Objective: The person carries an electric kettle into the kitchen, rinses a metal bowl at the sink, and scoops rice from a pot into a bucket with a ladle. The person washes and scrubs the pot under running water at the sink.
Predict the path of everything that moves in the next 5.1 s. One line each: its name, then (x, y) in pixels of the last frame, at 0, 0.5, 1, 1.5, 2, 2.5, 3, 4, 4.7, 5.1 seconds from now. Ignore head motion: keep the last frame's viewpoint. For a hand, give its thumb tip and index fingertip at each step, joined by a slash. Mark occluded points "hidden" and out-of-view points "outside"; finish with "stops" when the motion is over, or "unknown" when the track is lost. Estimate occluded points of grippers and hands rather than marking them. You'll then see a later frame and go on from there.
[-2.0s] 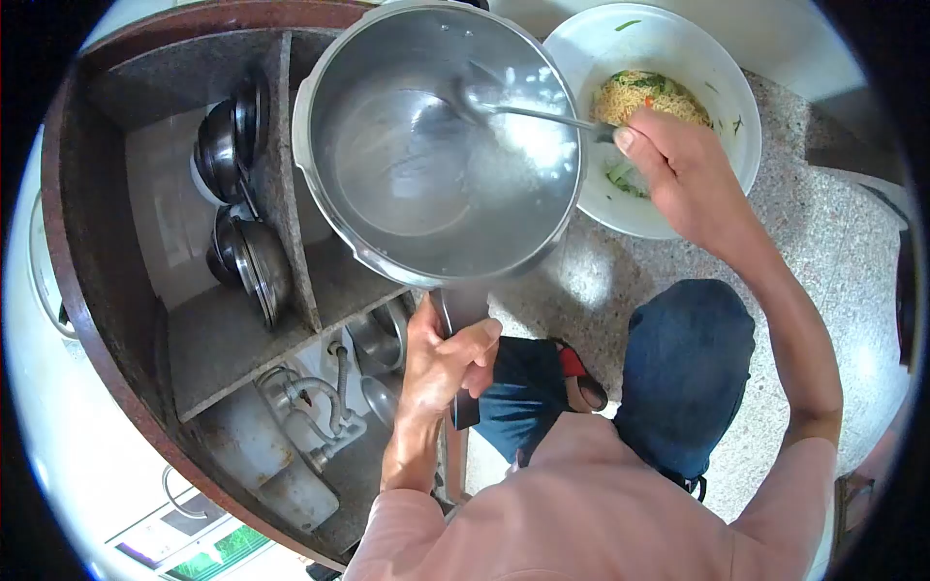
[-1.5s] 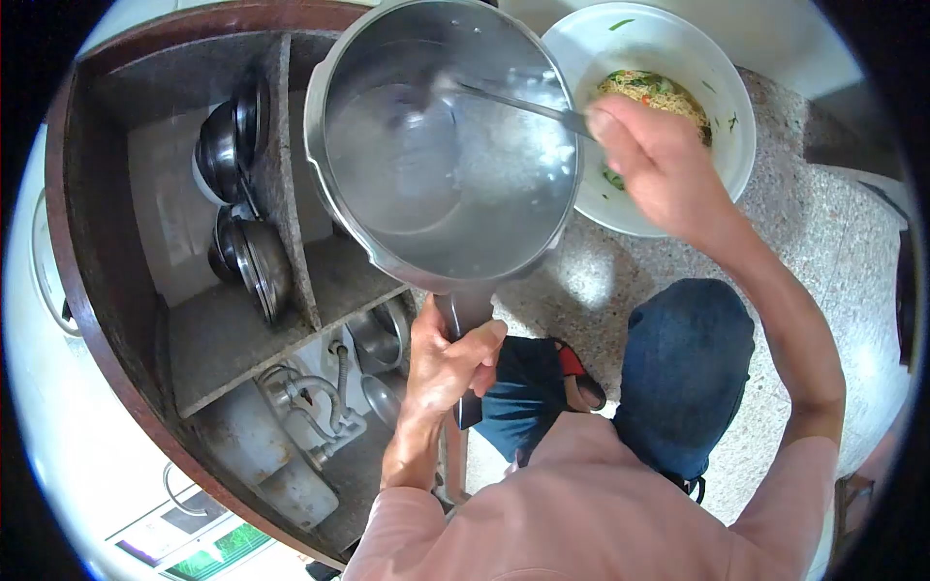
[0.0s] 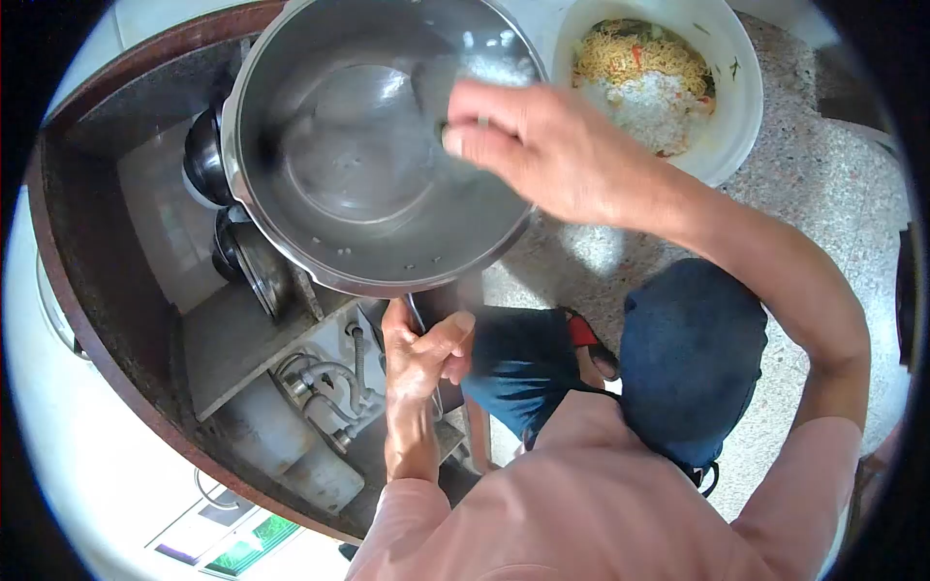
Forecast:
steel pressure cooker pot: (384, 138) (389, 149) (391, 152) (391, 152) (383, 154) (387, 152) (388, 149) (397, 130) (402, 122) (406, 118)
metal ladle with black grip: (436, 123) (455, 167) (490, 152) (422, 96) (417, 95) (437, 109) (452, 196) (302, 88) (487, 85) (647, 105)
left hand: (465, 321)/(452, 280) (466, 318)/(450, 279) (466, 321)/(455, 283) (466, 317)/(453, 282) (465, 316)/(455, 281) (464, 304)/(455, 307) (459, 306)/(452, 307) (466, 307)/(450, 268) (475, 305)/(457, 283) (484, 305)/(460, 280)
right hand: (472, 143)/(489, 145) (539, 169)/(570, 171) (578, 163)/(588, 155) (518, 110)/(533, 113) (500, 110)/(522, 136) (547, 128)/(573, 141) (556, 194)/(568, 184) (412, 24)/(397, 5) (574, 97)/(601, 102) (751, 161)/(745, 142)

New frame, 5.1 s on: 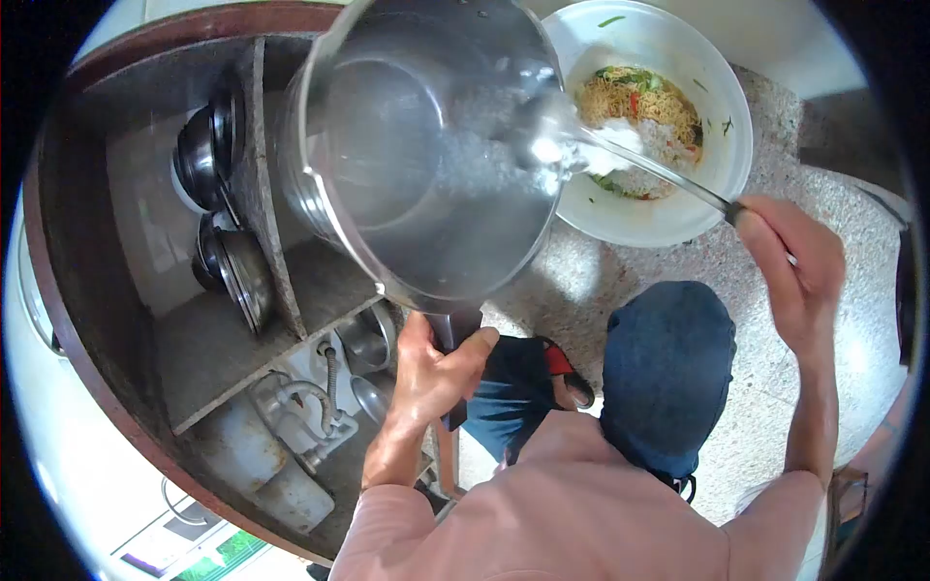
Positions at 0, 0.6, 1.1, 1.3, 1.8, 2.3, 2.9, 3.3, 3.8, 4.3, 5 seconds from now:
steel pressure cooker pot: (427, 151) (411, 161) (417, 156) (420, 157) (427, 147) (418, 135) (406, 137) (413, 140) (421, 144) (417, 147) (408, 138)
metal ladle with black grip: (651, 167) (392, 114) (513, 87) (457, 74) (496, 97) (629, 158) (669, 184) (585, 193) (505, 193) (530, 172) (504, 120)
left hand: (487, 333)/(465, 309) (472, 333)/(456, 295) (472, 328)/(458, 304) (477, 326)/(463, 305) (487, 326)/(469, 301) (487, 325)/(464, 301) (476, 327)/(455, 270) (477, 323)/(459, 291) (479, 326)/(463, 301) (482, 326)/(464, 309) (477, 331)/(451, 266)
right hand: (733, 218)/(730, 202) (523, 83)/(537, 65) (600, 86)/(611, 85) (563, 96)/(565, 100) (585, 131)/(589, 123) (724, 217)/(717, 201) (761, 249)/(757, 232) (670, 224)/(670, 210) (585, 210)/(605, 221) (622, 204)/(622, 186) (605, 157)/(605, 141)

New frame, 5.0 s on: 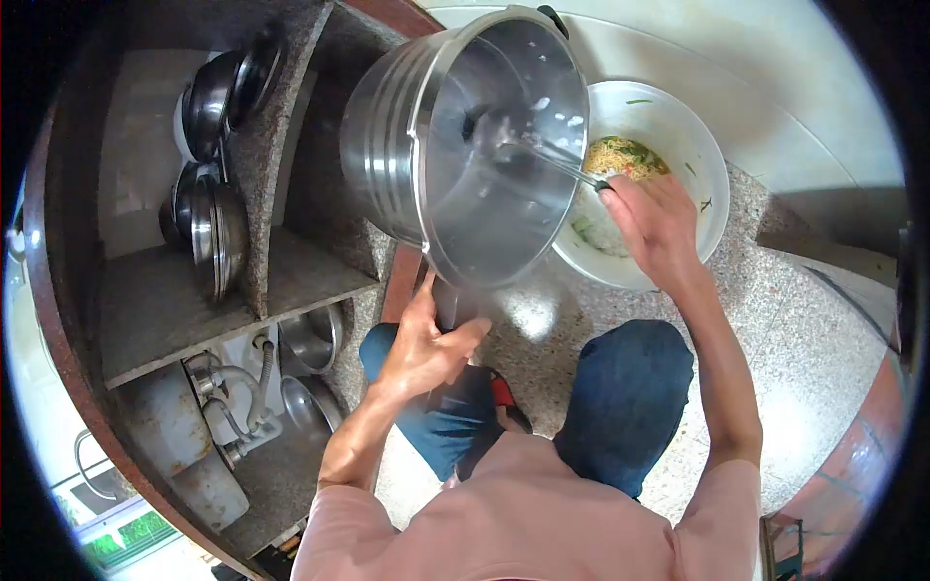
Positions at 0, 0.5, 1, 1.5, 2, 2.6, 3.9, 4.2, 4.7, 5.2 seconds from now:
steel pressure cooker pot: (469, 145) (463, 148) (459, 146) (457, 145) (461, 143) (461, 145) (450, 155) (446, 155) (447, 158) (427, 162)
metal ladle with black grip: (549, 157) (593, 203) (663, 235) (533, 195) (599, 191) (601, 184) (566, 150) (695, 232) (537, 195) (514, 207)
left hand: (486, 326)/(470, 266) (481, 325)/(466, 275) (478, 323)/(465, 273) (477, 323)/(467, 269) (481, 320)/(459, 259) (473, 319)/(458, 261) (472, 326)/(456, 266) (468, 323)/(454, 264) (472, 331)/(458, 277) (441, 338)/(458, 283)
right hand: (619, 206)/(622, 194) (655, 251)/(658, 237) (725, 293)/(726, 284) (596, 235)/(599, 236) (668, 241)/(669, 226) (671, 239)/(675, 221) (626, 188)/(623, 170) (736, 286)/(740, 272) (619, 219)/(614, 199) (303, 278)/(333, 295)

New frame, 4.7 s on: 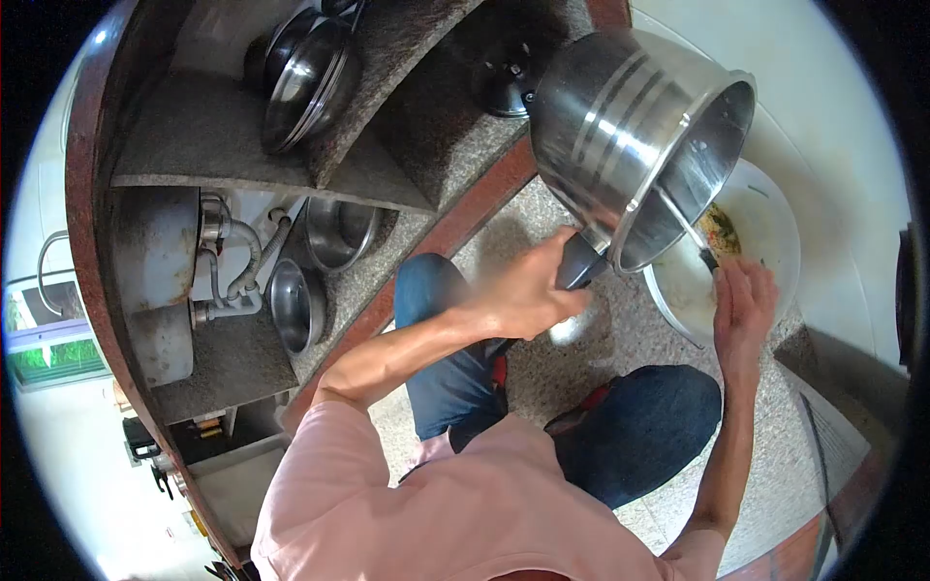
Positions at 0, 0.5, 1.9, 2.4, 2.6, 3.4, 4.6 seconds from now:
steel pressure cooker pot: (641, 144) (633, 137) (635, 130) (648, 123) (638, 119) (620, 101) (613, 150)
metal ladle with black grip: (680, 218) (689, 220) (684, 214) (686, 212) (677, 212) (654, 200) hidden
left hand: (583, 301)/(584, 246) (564, 294)/(583, 252) (573, 306)/(574, 236) (576, 306)/(589, 276) (593, 293)/(593, 286) (570, 290)/(576, 274) (596, 312)/(586, 251)
right hand: (732, 275)/(736, 258) (475, 160)/(460, 197) (387, 95)/(325, 149) (449, 86)/(396, 127) (458, 91)/(407, 121) (424, 122)/(418, 107) (500, 275)/(533, 270)

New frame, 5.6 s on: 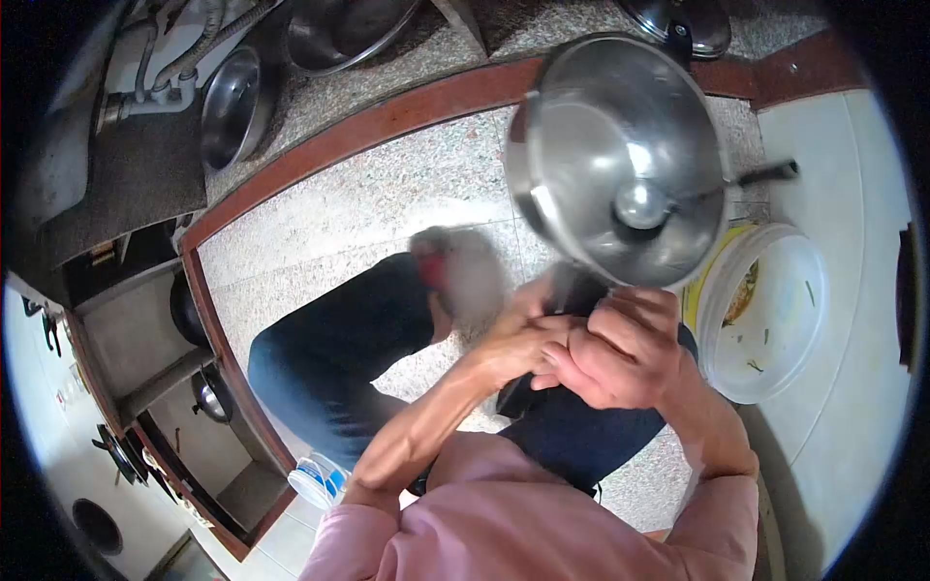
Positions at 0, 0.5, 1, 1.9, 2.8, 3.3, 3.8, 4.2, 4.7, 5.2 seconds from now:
steel pressure cooker pot: (620, 160) (416, 219) (403, 240) (395, 238) (402, 238) (400, 237) (400, 235) (403, 232) (402, 229) (393, 228)
metal ladle with black grip: (703, 192) (469, 177) (436, 192) (415, 180) (413, 178) (414, 178) (414, 174) (414, 169) (412, 166) (418, 175)
left hand: (578, 330)/(585, 278) (407, 332)/(411, 325) (393, 332)/(411, 312) (388, 325)/(409, 306) (389, 321)/(413, 301) (389, 321)/(414, 304) (390, 322)/(413, 302) (393, 320)/(413, 300) (392, 319)/(414, 299) (402, 319)/(419, 304)
right hand: (557, 349)/(582, 353) (577, 294)/(594, 309) (516, 309)/(527, 321) (509, 300)/(515, 309) (512, 296)/(518, 303) (499, 224)/(515, 193) (578, 109)/(616, 96) (495, 140)/(523, 106) (491, 181)/(489, 156) (513, 89)/(554, 59)

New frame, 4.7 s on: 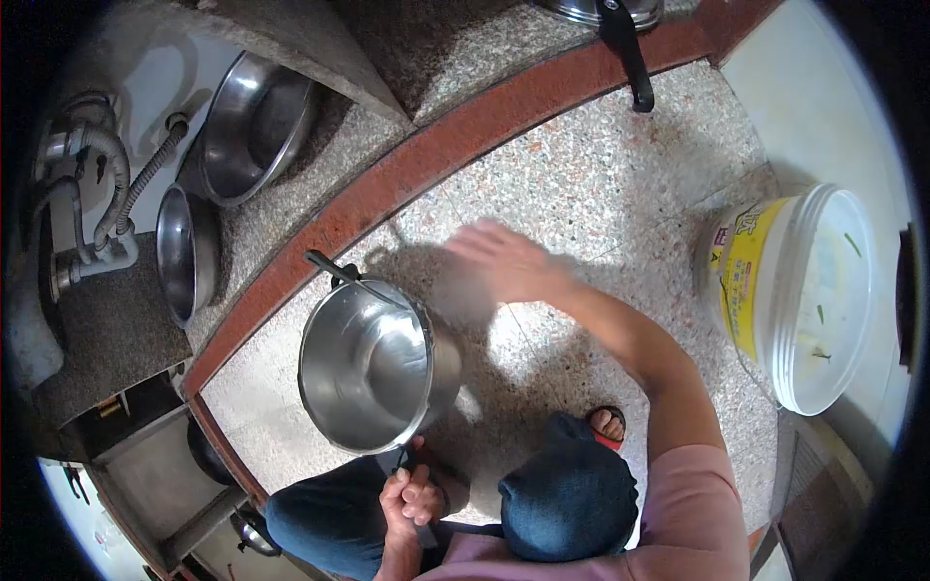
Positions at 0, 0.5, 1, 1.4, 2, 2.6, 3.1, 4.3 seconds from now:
steel pressure cooker pot: (375, 365) (361, 370) (334, 411) (238, 428) (171, 417) (191, 395) (198, 396) (204, 383)
metal ladle with black grip: (363, 286) (370, 298) (345, 342) (208, 326) (143, 324) (168, 284) (181, 289) (180, 287)
left hand: (395, 472)/(415, 441) (405, 472)/(421, 448) (393, 506)/(392, 524) (321, 545)/(322, 555) (257, 542)/(263, 507) (262, 529)/(275, 490) (265, 532)/(279, 493) (270, 509)/(276, 524)
right hand: (462, 273)/(451, 240) (449, 150)/(484, 94) (488, 317)/(486, 311) (453, 401)/(463, 376) (417, 536)/(429, 522) (426, 552)/(430, 544) (435, 549)/(427, 547) (434, 473)/(421, 457)

